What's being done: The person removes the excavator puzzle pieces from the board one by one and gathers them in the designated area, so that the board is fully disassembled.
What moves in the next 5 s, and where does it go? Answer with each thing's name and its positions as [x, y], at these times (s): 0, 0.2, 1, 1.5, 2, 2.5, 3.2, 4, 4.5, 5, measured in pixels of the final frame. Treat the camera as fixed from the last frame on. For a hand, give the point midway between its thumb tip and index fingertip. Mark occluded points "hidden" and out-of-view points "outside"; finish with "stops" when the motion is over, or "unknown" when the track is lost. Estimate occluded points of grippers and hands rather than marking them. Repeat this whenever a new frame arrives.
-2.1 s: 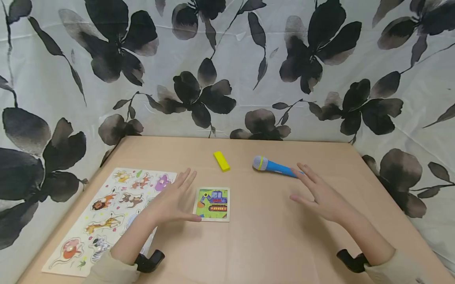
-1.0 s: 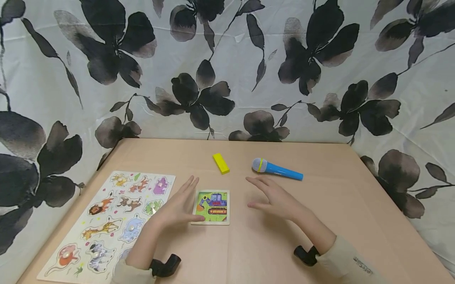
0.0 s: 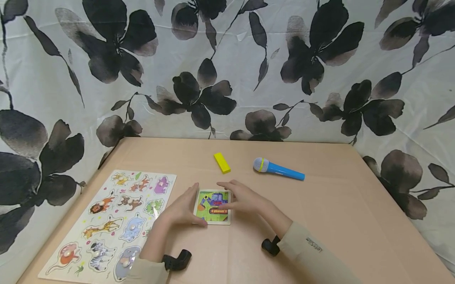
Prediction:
green corner puzzle piece: [204, 196] [204, 196] [204, 196] [204, 196] [204, 196] [204, 196] [204, 196] [210, 194] [211, 192] [221, 191]
right hand: [216, 197] [211, 198] [205, 201] [204, 202] [205, 203] [206, 202] [206, 198] [206, 197] [208, 195] [221, 193]

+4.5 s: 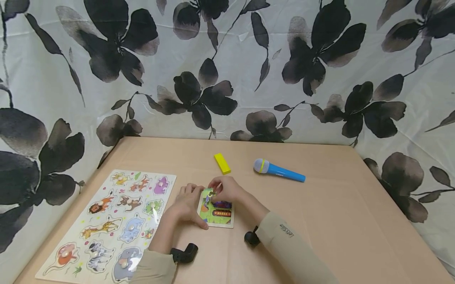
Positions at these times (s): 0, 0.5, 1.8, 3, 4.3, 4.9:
green corner puzzle piece: [211, 193] [221, 192] [255, 194] [258, 194] stops
right hand: [208, 196] [222, 194] [256, 195] [256, 193] [219, 196] [212, 202]

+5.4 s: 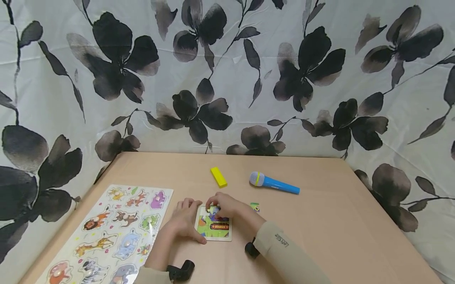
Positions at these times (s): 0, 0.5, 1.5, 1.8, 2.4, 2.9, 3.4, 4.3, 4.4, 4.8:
green and purple edge puzzle piece: [214, 211] [214, 211] [215, 210] [215, 210] [216, 210] [225, 207] [249, 207] [272, 206] stops
right hand: [209, 215] [211, 213] [212, 214] [212, 213] [213, 213] [221, 209] [248, 208] [273, 208] stops

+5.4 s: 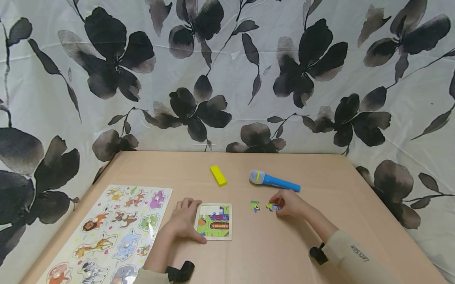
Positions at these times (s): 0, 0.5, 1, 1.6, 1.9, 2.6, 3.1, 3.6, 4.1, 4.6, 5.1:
green and purple corner puzzle piece: [225, 211] [225, 211] [225, 211] [225, 211] [225, 211] [225, 211] [226, 211] [225, 211] [225, 210] [228, 211] [239, 210]
right hand: [272, 209] [269, 207] [255, 206] [234, 210] [227, 212] [220, 216] [220, 217] [221, 212] [221, 212] [224, 212] [236, 211]

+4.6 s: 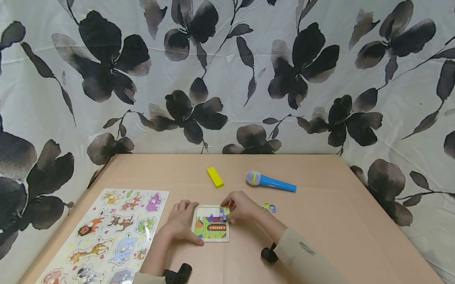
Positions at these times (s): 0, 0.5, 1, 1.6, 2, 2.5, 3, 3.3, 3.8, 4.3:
green and purple corner puzzle piece: [225, 212] [235, 211] [254, 209] [278, 206] [286, 207] [289, 208] stops
right hand: [221, 214] [233, 212] [251, 210] [277, 208] [285, 206] [289, 209] [289, 210] [288, 210] [283, 206] [262, 205]

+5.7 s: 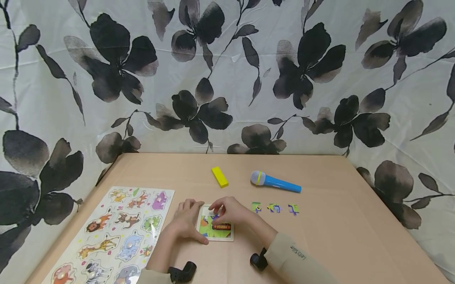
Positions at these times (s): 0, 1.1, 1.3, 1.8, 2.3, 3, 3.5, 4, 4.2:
green and orange puzzle piece: [205, 222] [205, 222] [205, 222] [205, 223] [207, 221] [227, 217] [246, 218] [260, 221] [261, 221]
right hand: [209, 218] [205, 226] [205, 227] [205, 227] [207, 223] [226, 221] [246, 222] [261, 224] [262, 224]

